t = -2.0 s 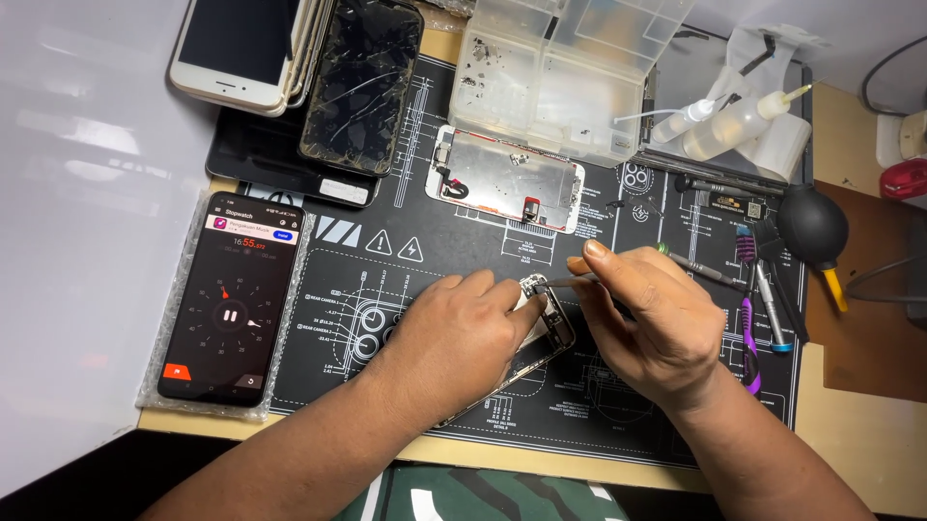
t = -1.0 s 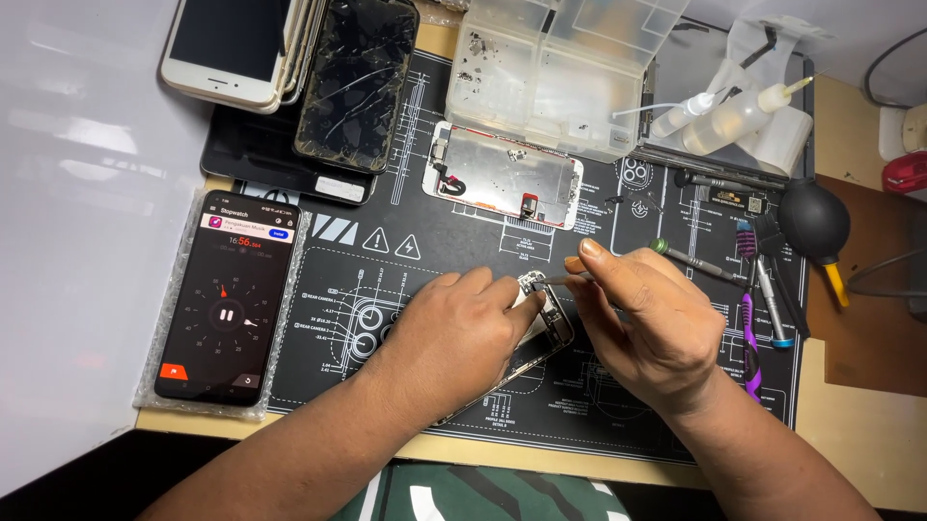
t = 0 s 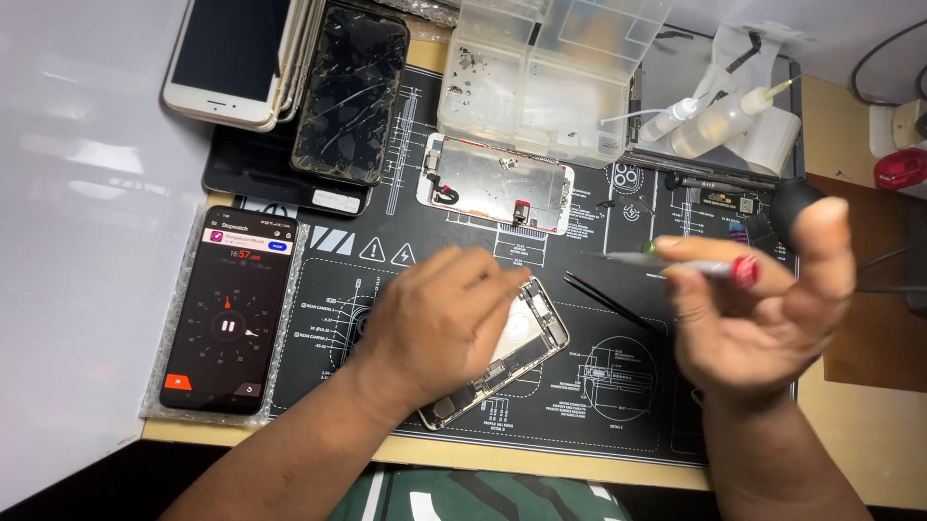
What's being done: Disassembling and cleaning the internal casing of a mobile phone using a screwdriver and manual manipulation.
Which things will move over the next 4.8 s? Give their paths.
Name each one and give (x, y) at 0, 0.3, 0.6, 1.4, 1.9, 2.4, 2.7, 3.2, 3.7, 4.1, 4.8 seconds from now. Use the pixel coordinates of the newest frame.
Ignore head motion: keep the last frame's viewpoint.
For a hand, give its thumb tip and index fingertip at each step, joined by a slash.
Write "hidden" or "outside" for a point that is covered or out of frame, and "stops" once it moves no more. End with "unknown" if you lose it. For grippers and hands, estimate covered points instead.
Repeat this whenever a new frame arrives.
red-capped screwdriver: (688, 263) (664, 257) (647, 256) (617, 273) (617, 276) (617, 274) (617, 274) (619, 274) hidden hidden hidden
small silver metal bracket: (507, 162) (507, 162) (507, 162) (507, 162) (507, 162) (507, 162) (507, 162) (507, 162) hidden hidden (539, 217)
left hand: (512, 292)/(526, 280) (493, 292)/(489, 287) (501, 301)/(497, 297) (496, 294)/(505, 271) (487, 293)/(511, 268) (466, 294)/(483, 255) (467, 296)/(481, 258) (468, 303)/(479, 254) (469, 302)/(480, 264) (466, 303)/(480, 263) (476, 300)/(482, 268)
right hand: (681, 270)/(832, 217) (660, 264)/(746, 184) (632, 272)/(655, 210) (624, 287)/(609, 267) (615, 290)/(602, 259) (617, 287)/(601, 252) (616, 288)/(600, 252) (621, 277)/(609, 241) (536, 179)/(532, 173) (530, 178)/(532, 173) (557, 221)/(545, 223)

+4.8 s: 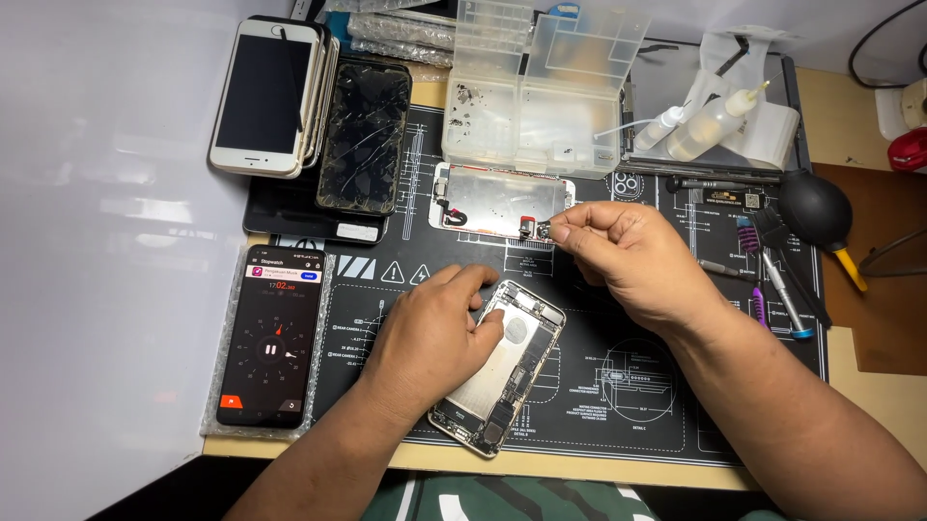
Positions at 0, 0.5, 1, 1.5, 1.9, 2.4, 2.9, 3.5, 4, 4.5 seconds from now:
small silver metal bracket: (542, 229) (540, 250) (526, 297) (542, 301) (564, 293) (559, 295) hidden hidden hidden hidden
left hand: (488, 310)/(493, 280) (494, 296)/(498, 270) (517, 301)/(533, 285) (512, 303)/(519, 298) (516, 301)/(524, 284) (518, 302)/(525, 285) (517, 304)/(520, 287) (523, 323)/(523, 324) (517, 318)/(525, 316) (526, 326)/(532, 322)
right hand: (557, 231)/(546, 234) (553, 250)/(541, 254) (540, 293)/(545, 310) (560, 299)/(569, 311) (582, 290)/(582, 298) (569, 296)/(571, 297) (547, 299)/(539, 296) (544, 301)/(538, 292) (581, 316)/(568, 311) (584, 324)/(564, 317)

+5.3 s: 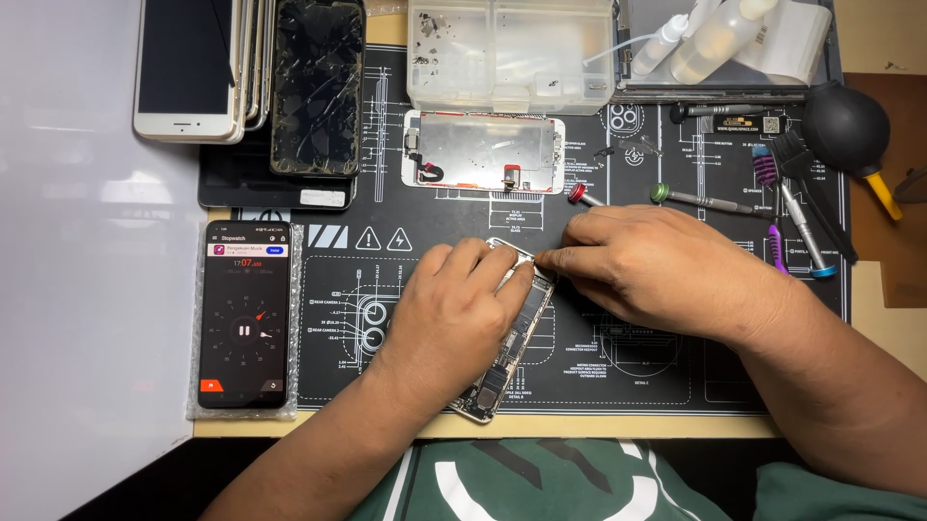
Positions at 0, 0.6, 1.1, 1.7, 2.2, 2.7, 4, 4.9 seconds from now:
left hand: (516, 286)/(524, 275) (521, 287)/(526, 269) (515, 280)/(517, 270) (515, 282)/(522, 268) (517, 288)/(522, 275) (518, 290)/(518, 276) (495, 269)/(503, 292) (503, 267)/(504, 260)
right hand: (577, 274)/(558, 269) (566, 303)/(539, 277) (563, 305)/(543, 283) (556, 305)/(535, 281) (561, 301)/(549, 289) (555, 305)/(531, 278) (551, 307)/(532, 280) (588, 270)/(575, 246)

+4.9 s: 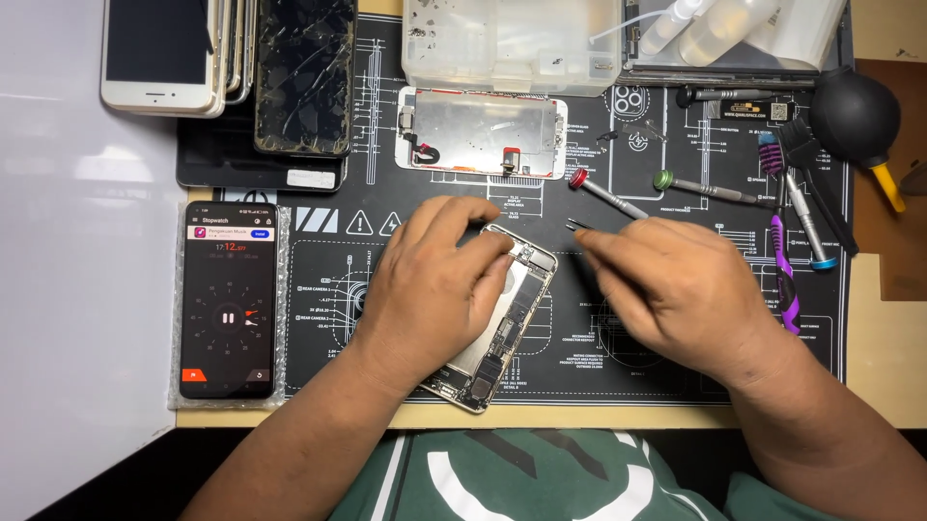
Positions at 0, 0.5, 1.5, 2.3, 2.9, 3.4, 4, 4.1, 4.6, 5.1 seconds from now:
opened phone chassis: (487, 318) (483, 320) (479, 323) (484, 321) (494, 317) (488, 308) (490, 297) (492, 294) (493, 295) (479, 299)
red-capped screwdriver: (624, 207) (624, 207) (624, 207) (624, 207) (629, 201) (649, 189) (654, 202) (654, 201) (653, 205) (651, 209)
left hand: (501, 257)/(502, 249) (488, 244)/(489, 232) (478, 247)/(470, 230) (480, 267)/(488, 226) (472, 292)/(499, 229) (465, 268)/(504, 211) (492, 341)/(502, 213) (489, 342)/(482, 199) (488, 340)/(472, 189) (497, 343)/(504, 237)
right hand: (589, 261)/(576, 236) (550, 283)/(528, 254) (469, 18)/(495, 12) (661, 182)/(656, 177) (628, 207)/(638, 197) (651, 194)/(656, 188) (654, 211)/(657, 197) (653, 211)/(656, 194) (649, 215)/(651, 199) (649, 218)/(652, 205)

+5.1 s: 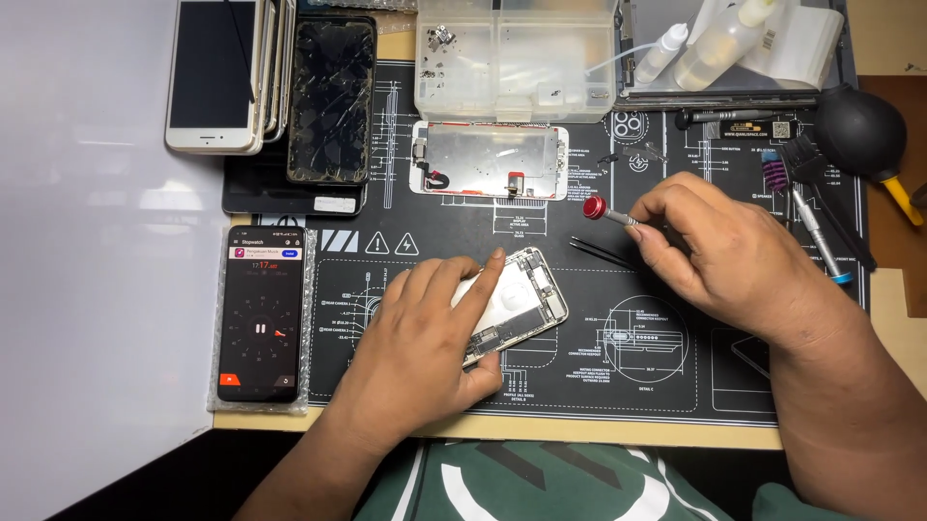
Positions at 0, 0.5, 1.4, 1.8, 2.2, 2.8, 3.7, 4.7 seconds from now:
red-capped screwdriver: (640, 226) (643, 210) (701, 179) (665, 200) (660, 209) (653, 214) stops
left hand: (496, 354)/(500, 254) (493, 346)/(489, 233) (475, 314)/(457, 219) (423, 255)/(417, 270) (401, 251)/(420, 244) (401, 246)/(423, 249) (445, 271)/(439, 254) (476, 293)/(450, 252)
right hand: (640, 234)/(643, 223) (645, 229)/(635, 182) (667, 185)/(673, 191) (634, 217)/(634, 217) (626, 220)/(618, 216) (609, 215)/(600, 206) (617, 226)/(607, 216) (617, 224)/(609, 218)

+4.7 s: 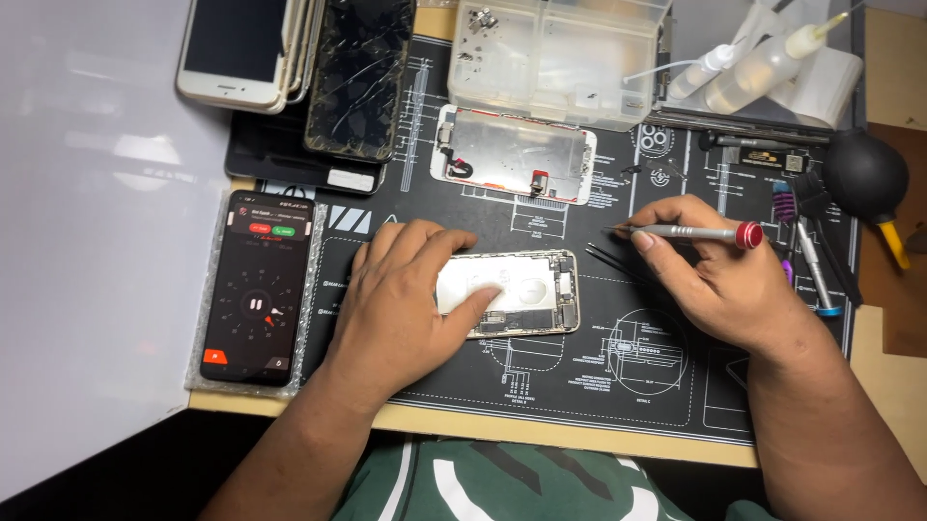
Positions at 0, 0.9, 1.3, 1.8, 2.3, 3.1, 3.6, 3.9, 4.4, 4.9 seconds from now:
opened phone chassis: (492, 294) (507, 292) (510, 288) (508, 290) (504, 291) (498, 293) (494, 294) (490, 296) (488, 315) (504, 372)
red-capped screwdriver: (684, 232) (705, 199) (729, 193) (720, 203) (746, 195) (690, 220) (670, 247) (673, 244) (676, 250) hidden
left hand: (497, 290)/(471, 245) (512, 335)/(483, 217) (517, 332)/(483, 218) (521, 344)/(480, 215) (519, 349)/(485, 222) (484, 344)/(405, 178) (445, 284)/(398, 217) (432, 288)/(406, 218) (428, 294)/(408, 208) (481, 317)/(466, 219)
right hand: (645, 236)/(634, 228) (662, 212)/(654, 217) (684, 203)/(673, 205) (683, 203)/(668, 199) (704, 194)/(690, 193) (679, 229)/(684, 217) (676, 258)/(677, 242) (677, 236)/(672, 224) (648, 185)/(645, 162) (582, 245)/(586, 232)

